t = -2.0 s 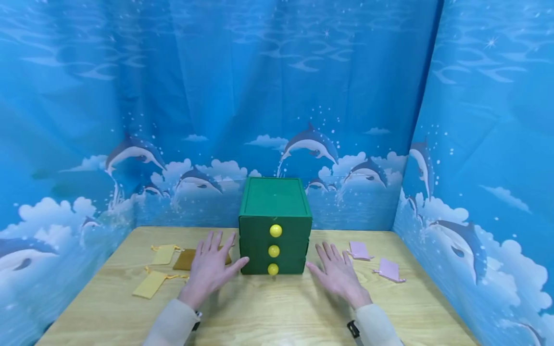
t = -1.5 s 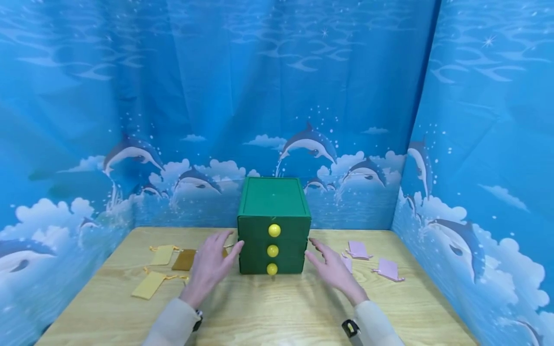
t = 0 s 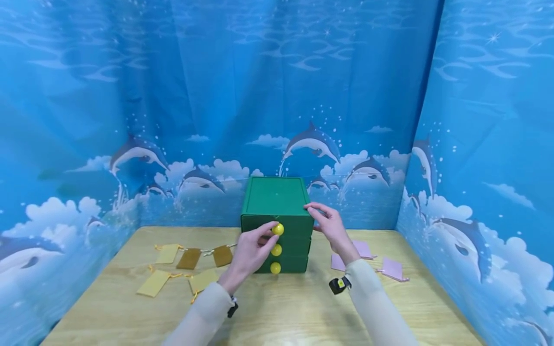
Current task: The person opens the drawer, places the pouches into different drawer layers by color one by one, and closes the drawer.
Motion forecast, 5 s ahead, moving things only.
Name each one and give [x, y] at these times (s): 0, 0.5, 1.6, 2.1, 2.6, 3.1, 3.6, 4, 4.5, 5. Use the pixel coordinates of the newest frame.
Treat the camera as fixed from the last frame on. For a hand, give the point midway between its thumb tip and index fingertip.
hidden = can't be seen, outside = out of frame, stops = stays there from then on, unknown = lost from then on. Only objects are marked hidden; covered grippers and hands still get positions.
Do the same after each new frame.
green drawer with yellow knob: [278, 227] [278, 227] [278, 231] [278, 234] [277, 236] [278, 239] stops
left hand: [279, 231] [281, 230] [282, 238] [282, 242] [281, 247] [280, 253] [281, 259] [281, 260] [280, 261] [266, 255]

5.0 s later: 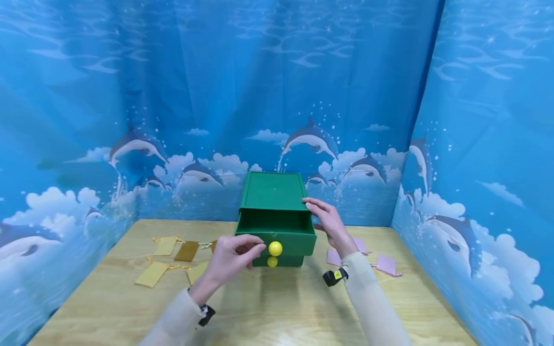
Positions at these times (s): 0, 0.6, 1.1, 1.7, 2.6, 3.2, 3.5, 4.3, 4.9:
yellow drawstring pouch: [197, 273] [197, 273] [197, 273] [197, 273] [197, 273] [203, 272] [204, 273] [206, 273] [208, 262]
left hand: [264, 248] [236, 244] [225, 241] [216, 246] [202, 266] [197, 274] [198, 275] [198, 275] [200, 261]

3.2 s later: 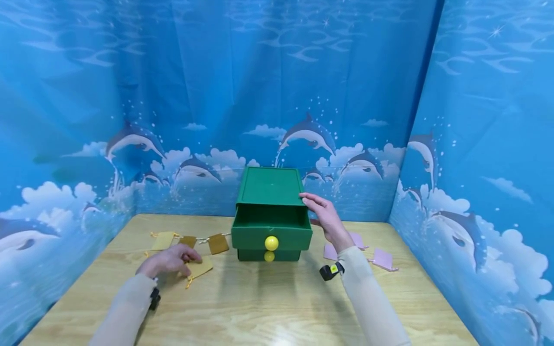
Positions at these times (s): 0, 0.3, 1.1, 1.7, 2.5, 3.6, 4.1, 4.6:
yellow drawstring pouch: [199, 267] [200, 267] [202, 268] [203, 256] [202, 229] [212, 212] [220, 200] [232, 199]
left hand: [194, 269] [195, 270] [196, 270] [197, 256] [194, 233] [204, 219] [214, 210] [227, 207]

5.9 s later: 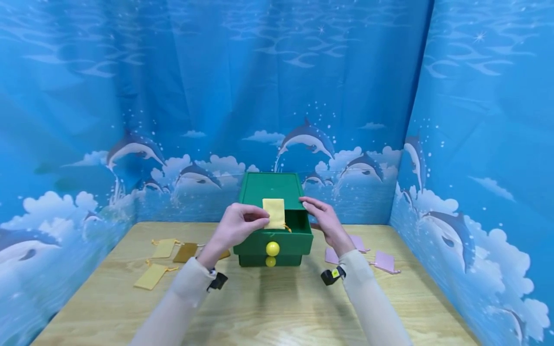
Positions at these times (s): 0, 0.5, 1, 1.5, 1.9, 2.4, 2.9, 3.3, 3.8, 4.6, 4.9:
yellow drawstring pouch: [274, 213] [282, 216] [291, 220] [293, 222] [292, 228] stops
left hand: [269, 220] [276, 219] [286, 223] [288, 226] [288, 225] [286, 219] [272, 212] [257, 208] [241, 208] [215, 219] [208, 227]

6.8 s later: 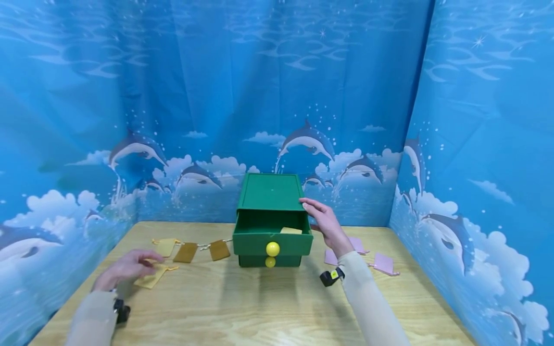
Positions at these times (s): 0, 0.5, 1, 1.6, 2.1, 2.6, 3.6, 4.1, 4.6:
yellow drawstring pouch: [151, 278] [153, 276] [157, 277] [162, 278] [176, 263] [187, 250] [209, 221] [220, 213] [238, 214]
left hand: [157, 269] [155, 271] [158, 274] [161, 273] [174, 259] [185, 244] [205, 215] [215, 207] [232, 207]

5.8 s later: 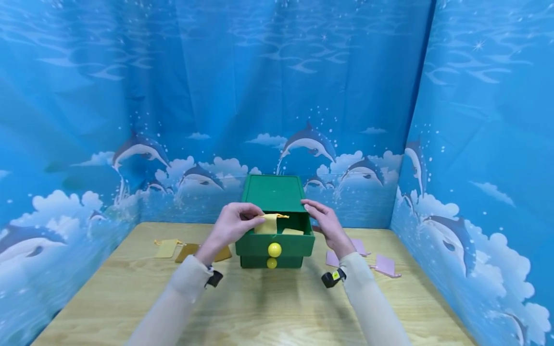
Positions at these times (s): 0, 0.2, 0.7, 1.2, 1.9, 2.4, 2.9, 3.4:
yellow drawstring pouch: [266, 225] [267, 226] [272, 226] [275, 231] stops
left hand: [263, 219] [266, 221] [271, 223] [270, 221] [260, 210] [247, 207] [231, 208] [219, 215]

